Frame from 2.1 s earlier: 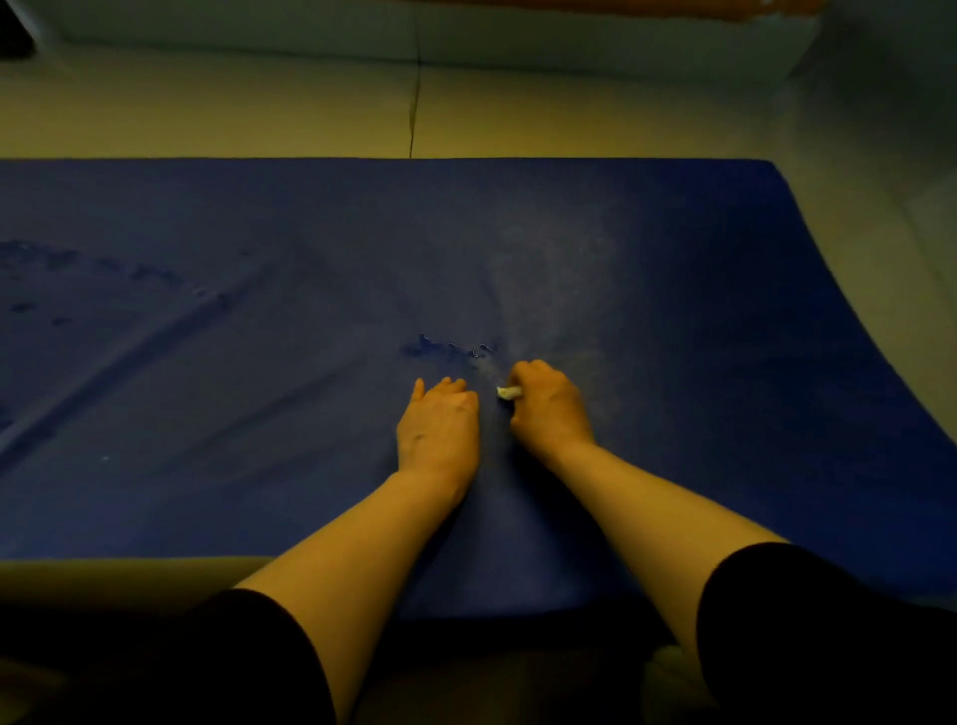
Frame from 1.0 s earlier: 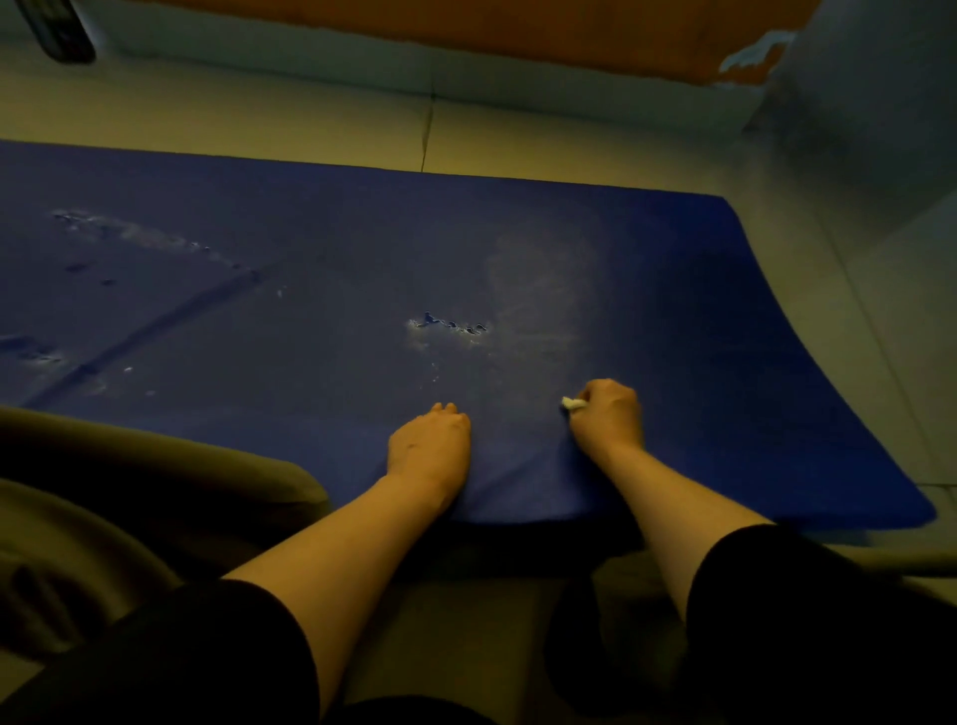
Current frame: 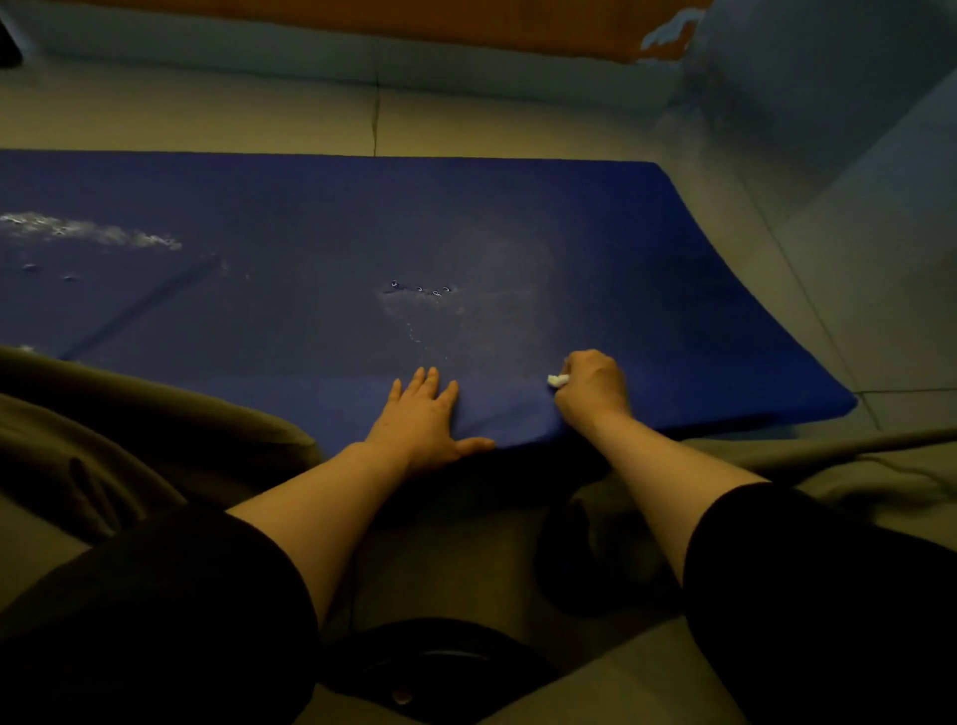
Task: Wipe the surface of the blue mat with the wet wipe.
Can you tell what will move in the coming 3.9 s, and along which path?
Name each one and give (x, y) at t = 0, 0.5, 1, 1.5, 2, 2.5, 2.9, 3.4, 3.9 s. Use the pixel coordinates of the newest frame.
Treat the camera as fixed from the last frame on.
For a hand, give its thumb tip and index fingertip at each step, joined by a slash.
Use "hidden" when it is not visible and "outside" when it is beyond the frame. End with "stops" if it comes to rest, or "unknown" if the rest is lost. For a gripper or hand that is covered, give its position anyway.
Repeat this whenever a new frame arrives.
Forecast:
white wet wipe: (558, 381) (580, 396) (627, 406) (511, 409) (458, 400) (457, 377) (406, 378) (413, 360) (425, 343)
left hand: (489, 440)/(454, 372) (487, 451)/(459, 379) (485, 435)/(467, 384) (411, 422)/(413, 384) (383, 410)/(382, 373) (371, 396)/(362, 359) (371, 390)/(362, 364) (369, 370)/(359, 357) (372, 352)/(361, 334)
right hand: (556, 376)/(573, 379) (578, 391)/(595, 390) (625, 401)/(638, 392) (506, 410)/(518, 407) (464, 400)/(472, 397) (458, 374)/(468, 376) (408, 372)/(420, 377) (418, 357)/(426, 360) (434, 346)/(436, 346)

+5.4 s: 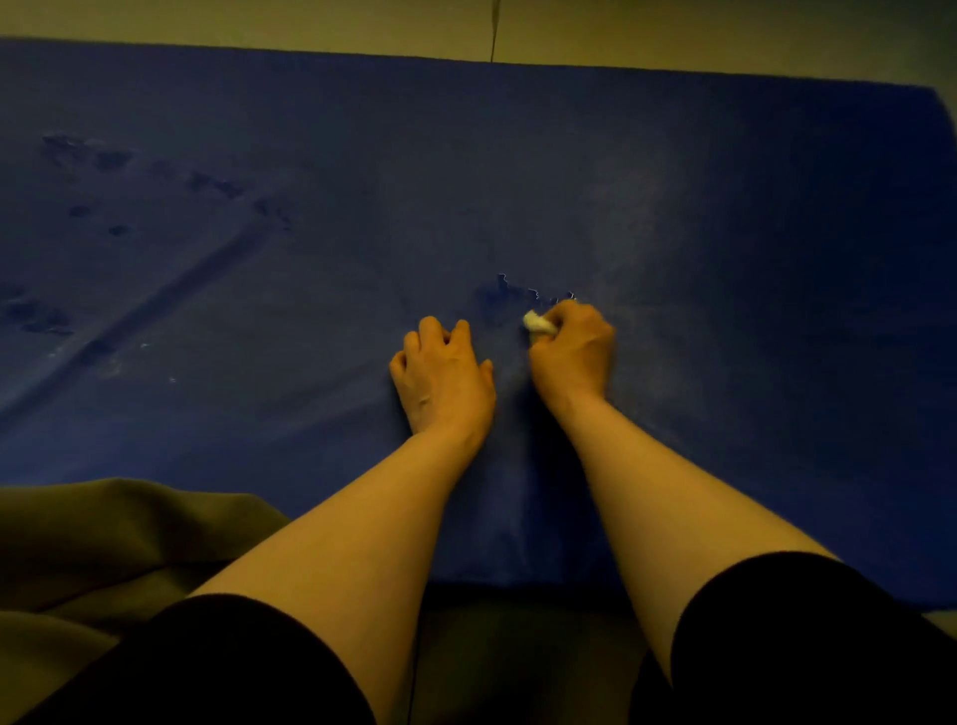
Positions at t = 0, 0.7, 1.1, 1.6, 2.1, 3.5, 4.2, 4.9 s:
white wet wipe: (538, 323) (601, 285) (621, 265) (609, 246) (612, 232) (611, 173) (512, 169) (605, 122)
left hand: (484, 352)/(456, 316) (501, 350)/(479, 230) (501, 354)/(483, 237) (501, 355)/(481, 238) (502, 354)/(482, 235) (475, 211)/(477, 165) (477, 236)/(486, 142) (490, 198)/(484, 138)
right hand: (549, 324)/(552, 328) (613, 285)/(612, 294) (631, 256)/(637, 266) (618, 241)/(622, 252) (622, 227)/(633, 228) (619, 164)/(632, 166) (516, 181)/(523, 180) (612, 111)/(629, 122)

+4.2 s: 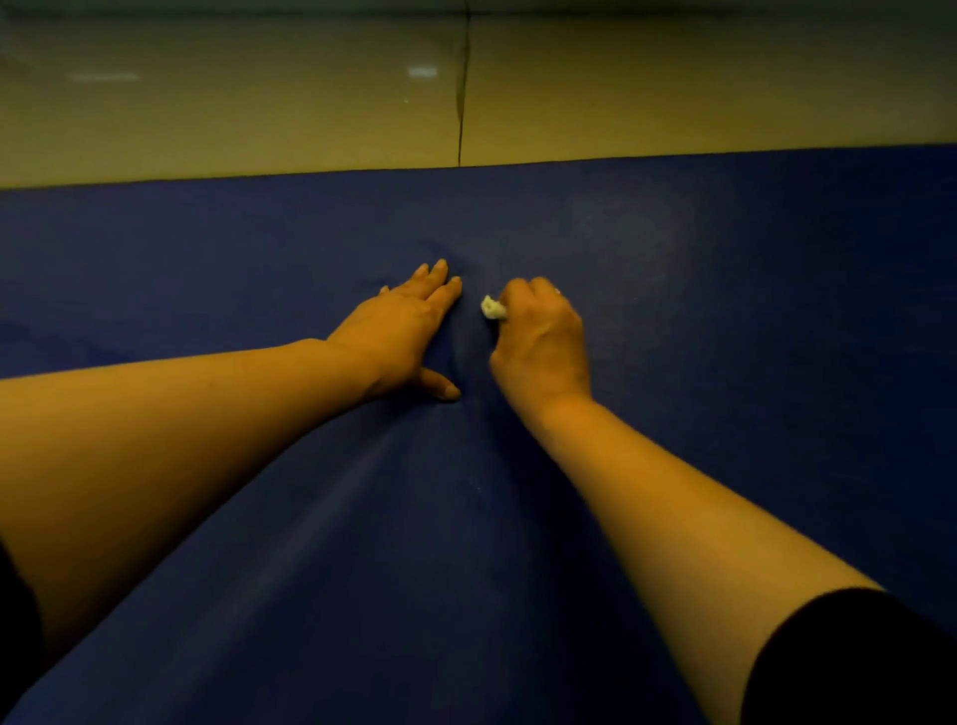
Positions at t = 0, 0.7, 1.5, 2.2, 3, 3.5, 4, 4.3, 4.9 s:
white wet wipe: (493, 308) (609, 230) (505, 214) (554, 175) (536, 161) (473, 171) (469, 167) (363, 202) (460, 223)
left hand: (456, 395)/(459, 270) (469, 349)/(456, 265) (469, 332)/(444, 204) (468, 332)/(446, 205) (469, 331)/(446, 203) (422, 312)/(389, 193) (395, 330)/(353, 207) (395, 329)/(351, 202) (396, 326)/(365, 220)
right hand: (500, 321)/(509, 322) (618, 220)/(639, 227) (516, 213)/(525, 207) (566, 172)/(572, 168) (550, 156)/(550, 148) (478, 173)/(479, 163) (477, 169)/(481, 158) (367, 199)/(369, 187) (468, 222)/(469, 214)

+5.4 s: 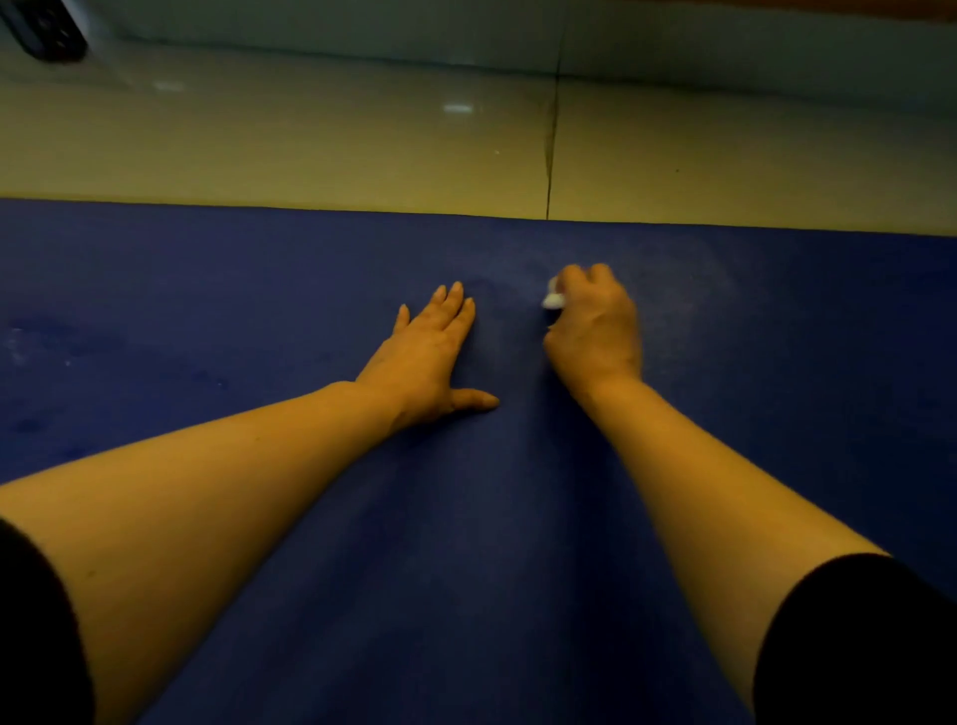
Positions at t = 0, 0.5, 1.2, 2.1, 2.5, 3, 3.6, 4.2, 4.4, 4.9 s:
white wet wipe: (553, 296) (575, 343) (459, 434) (515, 506) (543, 541) (566, 572) (494, 645) outside outside outside
left hand: (496, 397)/(470, 290) (484, 498)/(451, 357) (473, 485)/(450, 356) (467, 605)/(454, 460) (462, 602)/(446, 504) (447, 635)/(444, 542) (448, 695)/(447, 592) outside/(439, 662) outside/(436, 699) outside
right hand: (564, 307)/(561, 292) (583, 356)/(584, 341) (465, 440)/(463, 414) (472, 537)/(478, 505) (565, 543)/(563, 518) (580, 590)/(580, 563) (507, 655)/(509, 621) outside/(511, 724) outside/(640, 717) outside

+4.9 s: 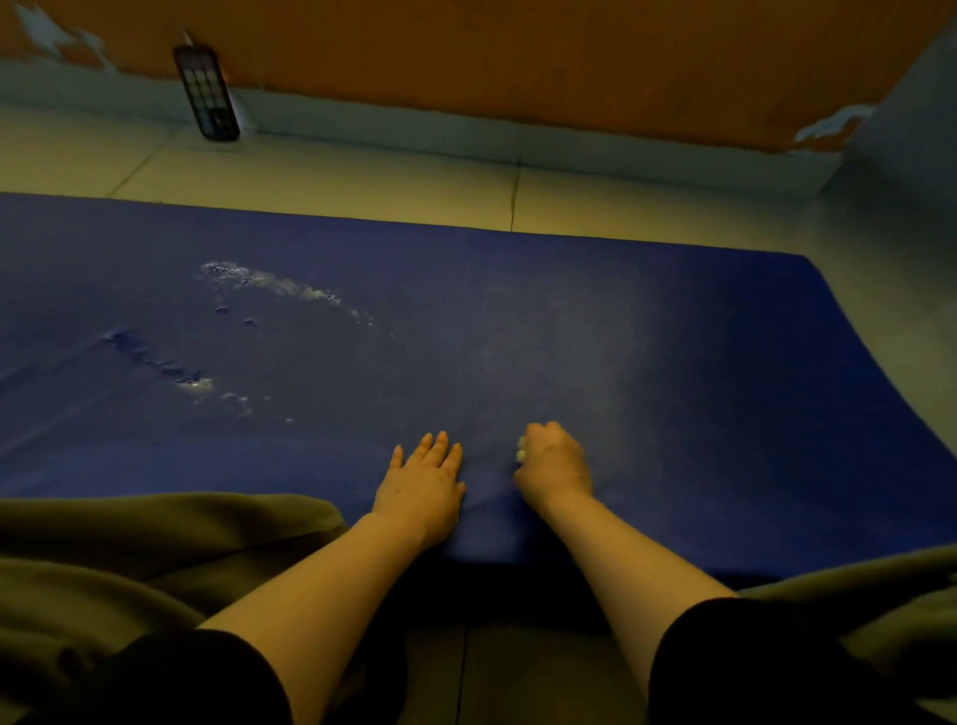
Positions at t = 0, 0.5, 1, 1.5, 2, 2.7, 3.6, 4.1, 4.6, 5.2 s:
white wet wipe: (522, 450) (515, 474) (527, 488) (510, 512) (516, 537) (506, 490) (766, 549) (787, 564) (725, 523) (637, 510)
blue mat: (456, 377) (456, 377) (456, 377) (456, 377) (456, 377) (437, 366) (580, 388) stops
left hand: (460, 478)/(454, 435) (462, 490)/(455, 443) (464, 507)/(457, 457) (461, 522)/(457, 468) (488, 562)/(458, 471) (448, 515)/(475, 454) (662, 540)/(645, 484) (648, 535)/(635, 481) (636, 519)/(624, 475) (630, 511)/(619, 484)
right hand: (530, 453)/(529, 444) (524, 474)/(523, 464) (535, 490)/(536, 479) (517, 513)/(521, 499) (521, 542)/(527, 526) (510, 482)/(522, 475) (765, 542)/(785, 569) (792, 555)/(807, 577) (736, 519)/(741, 527) (641, 515)/(649, 507)

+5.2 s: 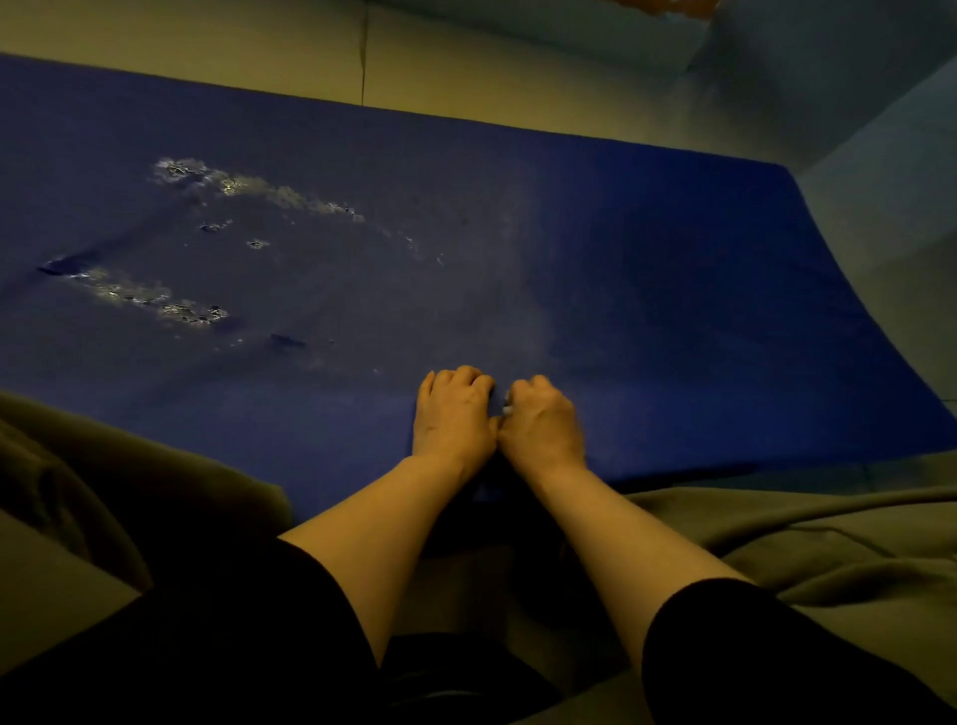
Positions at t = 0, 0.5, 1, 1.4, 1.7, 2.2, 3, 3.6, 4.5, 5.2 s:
white wet wipe: (507, 405) (514, 394) (521, 377) (517, 373) (570, 356) (537, 347) (545, 327) (495, 345) (502, 291) (493, 268)
left hand: (500, 407)/(490, 381) (503, 404)/(489, 383) (498, 386)/(488, 364) (493, 383)/(483, 364) (497, 374)/(483, 355) (488, 352)/(476, 333) (470, 326)/(461, 323) (470, 328)/(449, 289) (475, 314)/(451, 264) (475, 310)/(452, 262)
right hand: (511, 410)/(519, 400) (520, 400)/(515, 393) (530, 383)/(524, 379) (519, 375)/(518, 374) (576, 349)/(577, 355) (541, 344)/(539, 346) (563, 332)/(545, 332) (509, 352)/(491, 347) (511, 293)/(503, 290) (503, 273)/(492, 268)

